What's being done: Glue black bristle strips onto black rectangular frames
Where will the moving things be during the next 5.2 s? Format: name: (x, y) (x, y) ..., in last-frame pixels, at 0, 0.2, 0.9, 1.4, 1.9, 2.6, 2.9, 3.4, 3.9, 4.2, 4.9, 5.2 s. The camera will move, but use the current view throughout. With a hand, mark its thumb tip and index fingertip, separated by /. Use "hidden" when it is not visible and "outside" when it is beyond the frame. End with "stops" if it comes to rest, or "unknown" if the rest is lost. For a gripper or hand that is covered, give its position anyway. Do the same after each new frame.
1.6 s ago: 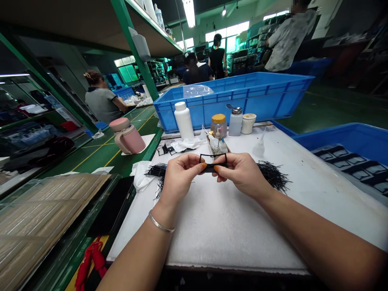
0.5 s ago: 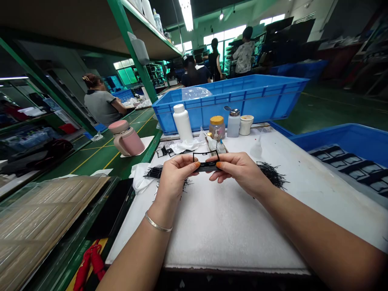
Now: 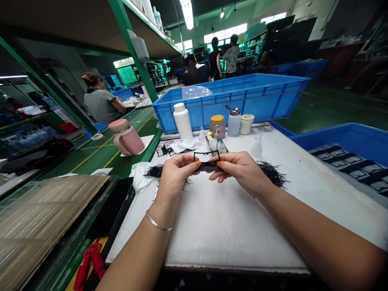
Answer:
black rectangular frame: (207, 162) (207, 162) (206, 162) (206, 162) (208, 163) (208, 167) (208, 167) (218, 164) (204, 155) (209, 154) (224, 180) (224, 185)
left hand: (203, 162)/(199, 160) (203, 161)/(198, 160) (202, 161)/(198, 160) (202, 162)/(198, 160) (204, 163)/(201, 161) (209, 165)/(203, 162) (209, 166)/(203, 163) (223, 186)/(224, 150) (205, 158)/(212, 150) (207, 159)/(216, 152) (220, 179)/(217, 183) (221, 180)/(226, 189)
right hand: (215, 163)/(206, 163) (215, 165)/(205, 161) (215, 165)/(205, 164) (213, 165)/(205, 163) (211, 163)/(211, 168) (210, 167)/(212, 173) (211, 163)/(212, 173) (223, 158)/(223, 165) (218, 155)/(212, 158) (215, 158)/(212, 166) (221, 169)/(229, 177) (217, 172)/(224, 180)

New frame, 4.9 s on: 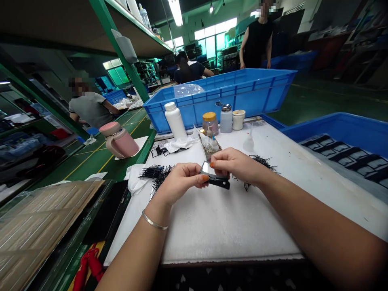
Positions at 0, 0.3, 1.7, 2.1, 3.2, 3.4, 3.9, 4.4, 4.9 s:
black rectangular frame: (215, 176) (215, 181) (201, 171) (198, 168) (194, 163) (194, 163) (194, 162) (195, 164) (196, 165)
small translucent glue bottle: (249, 143) (249, 143) (243, 141) (244, 146) (244, 140) (233, 137) (226, 144) (214, 156) (214, 156)
left hand: (210, 176)/(209, 180) (211, 177)/(217, 185) (200, 164)/(213, 177) (197, 161)/(211, 172) (192, 156)/(206, 164) (192, 157)/(206, 164) (192, 157)/(205, 164) (195, 158)/(208, 168) (196, 159)/(209, 168)
right hand: (211, 166)/(219, 173) (207, 169)/(215, 176) (237, 141)/(236, 141) (243, 124)/(238, 134) (242, 124)/(236, 127) (231, 131)/(225, 124) (222, 146)/(228, 146) (211, 157)/(213, 154) (210, 158)/(213, 156)

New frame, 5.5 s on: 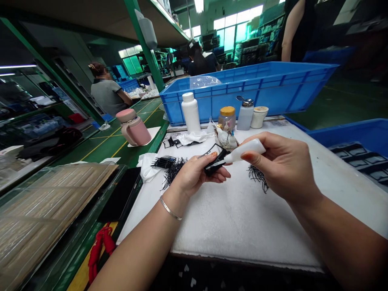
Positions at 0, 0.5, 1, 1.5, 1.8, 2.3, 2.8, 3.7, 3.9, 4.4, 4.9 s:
black rectangular frame: (216, 159) (216, 159) (216, 159) (216, 159) (216, 159) (216, 159) (216, 159) (205, 155) (205, 154) (204, 153) (208, 155)
small translucent glue bottle: (246, 150) (246, 150) (246, 150) (254, 145) (259, 142) (259, 143) (280, 125) (285, 138) (285, 138) hidden hidden
thin applicator stick: hidden hidden hidden hidden hidden hidden hidden hidden hidden (235, 130) (222, 142)
left hand: (217, 152)/(229, 164) (217, 152)/(229, 164) (217, 152)/(230, 164) (216, 152)/(228, 163) (216, 152)/(228, 163) (217, 152)/(228, 163) (216, 152)/(228, 163) (207, 147)/(218, 155) (205, 145)/(217, 153) (203, 144)/(217, 154) (208, 146)/(221, 157)

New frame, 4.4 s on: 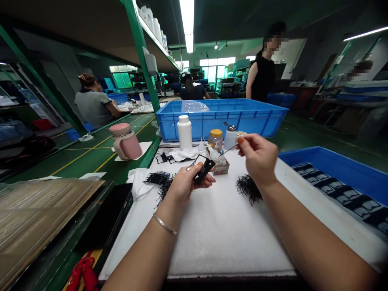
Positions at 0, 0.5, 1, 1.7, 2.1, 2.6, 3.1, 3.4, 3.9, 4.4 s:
black rectangular frame: (203, 169) (207, 171) (208, 171) (209, 171) (208, 171) (208, 171) (213, 169) (216, 160) stops
thin applicator stick: (228, 150) (221, 160) (224, 159) (240, 147) (228, 149) hidden hidden hidden hidden hidden
left hand: (203, 161)/(214, 170) (207, 163)/(217, 173) (208, 163)/(217, 173) (209, 164)/(217, 174) (209, 164)/(218, 173) (210, 164)/(218, 173) (190, 154)/(210, 164) (209, 169)/(205, 166) (212, 169)/(209, 169) (211, 168)/(208, 168)
right hand: (238, 140)/(235, 144) (224, 150)/(221, 155) (231, 145)/(229, 151) (256, 132)/(251, 137) (237, 139)/(233, 145) (221, 151)/(219, 155) (217, 157)/(218, 165) (223, 150)/(223, 158) (222, 151)/(224, 160) (221, 152)/(224, 163)

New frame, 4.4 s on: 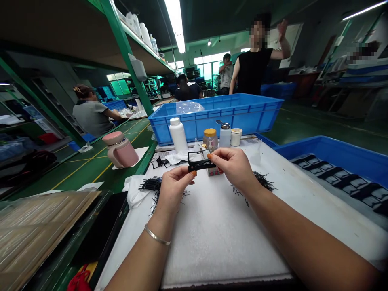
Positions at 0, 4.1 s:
black rectangular frame: (201, 162) outside
right hand: (207, 154)/(212, 165) outside

